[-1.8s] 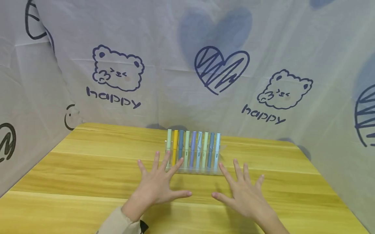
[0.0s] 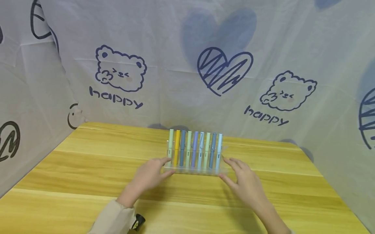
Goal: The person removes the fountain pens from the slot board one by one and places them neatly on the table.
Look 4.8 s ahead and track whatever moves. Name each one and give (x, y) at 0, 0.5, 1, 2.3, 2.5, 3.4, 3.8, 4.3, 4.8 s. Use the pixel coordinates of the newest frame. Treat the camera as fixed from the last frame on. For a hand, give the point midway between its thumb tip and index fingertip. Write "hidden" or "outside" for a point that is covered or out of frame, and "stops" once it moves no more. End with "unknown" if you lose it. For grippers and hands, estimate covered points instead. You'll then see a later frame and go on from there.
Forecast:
left hand: (173, 162) (171, 159) (167, 159) (167, 163) stops
right hand: (219, 164) (220, 161) (219, 157) (220, 150) (220, 150) (217, 146) (216, 147) (217, 145) (220, 141)

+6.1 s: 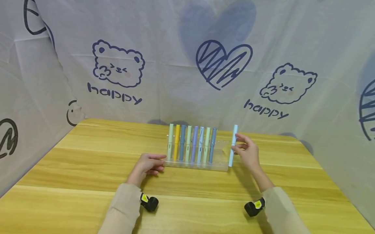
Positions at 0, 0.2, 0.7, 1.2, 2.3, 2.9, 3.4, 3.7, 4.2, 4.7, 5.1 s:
pale blue fountain pen: (233, 146) (234, 149) (232, 157) (230, 160) (227, 161) (226, 166) stops
right hand: (230, 140) (231, 142) (229, 150) (226, 154) (224, 154) (226, 147) (223, 143) (220, 143) (215, 142) (211, 142) (210, 142)

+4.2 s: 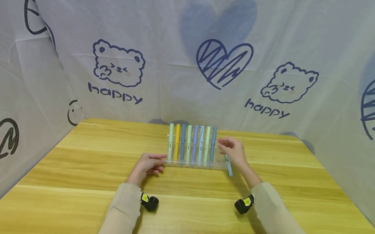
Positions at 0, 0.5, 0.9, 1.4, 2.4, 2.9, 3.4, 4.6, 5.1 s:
dark blue fountain pen: (213, 146) (213, 146) (213, 146) (213, 145) (213, 145) (214, 143) (216, 141) (225, 146) (230, 149)
right hand: (216, 142) (212, 142) (211, 142) (209, 143) (209, 143) (210, 139) (213, 139) (221, 141) (226, 143)

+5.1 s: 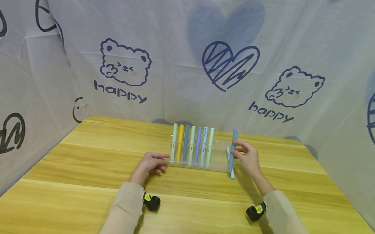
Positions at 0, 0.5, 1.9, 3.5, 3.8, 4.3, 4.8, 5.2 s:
dark blue fountain pen: (233, 151) (236, 155) (235, 163) stops
right hand: (229, 145) (231, 148) (233, 157) (226, 145) (221, 144) (214, 144) (211, 143) (209, 143)

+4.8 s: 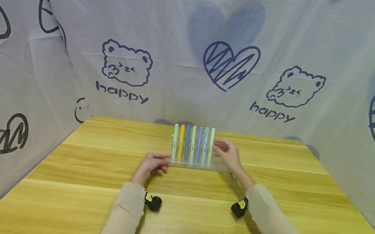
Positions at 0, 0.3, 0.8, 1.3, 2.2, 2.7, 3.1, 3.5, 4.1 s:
pale green fountain pen: (211, 147) (211, 147) (211, 147) (211, 147) (212, 145) (213, 143) (216, 142) (220, 144) (232, 145)
right hand: (212, 143) (211, 143) (209, 144) (209, 144) (210, 142) (211, 140) (215, 140) (218, 140) (229, 141)

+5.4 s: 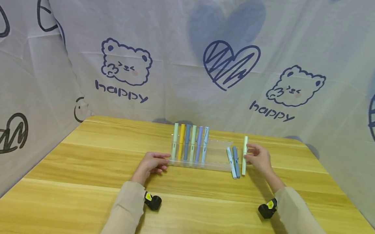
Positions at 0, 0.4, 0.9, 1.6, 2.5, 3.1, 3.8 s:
pale green fountain pen: (245, 155) (243, 160) (241, 162) stops
right hand: (241, 149) (239, 154) (238, 156) (237, 156) (234, 147) (225, 146) (211, 144)

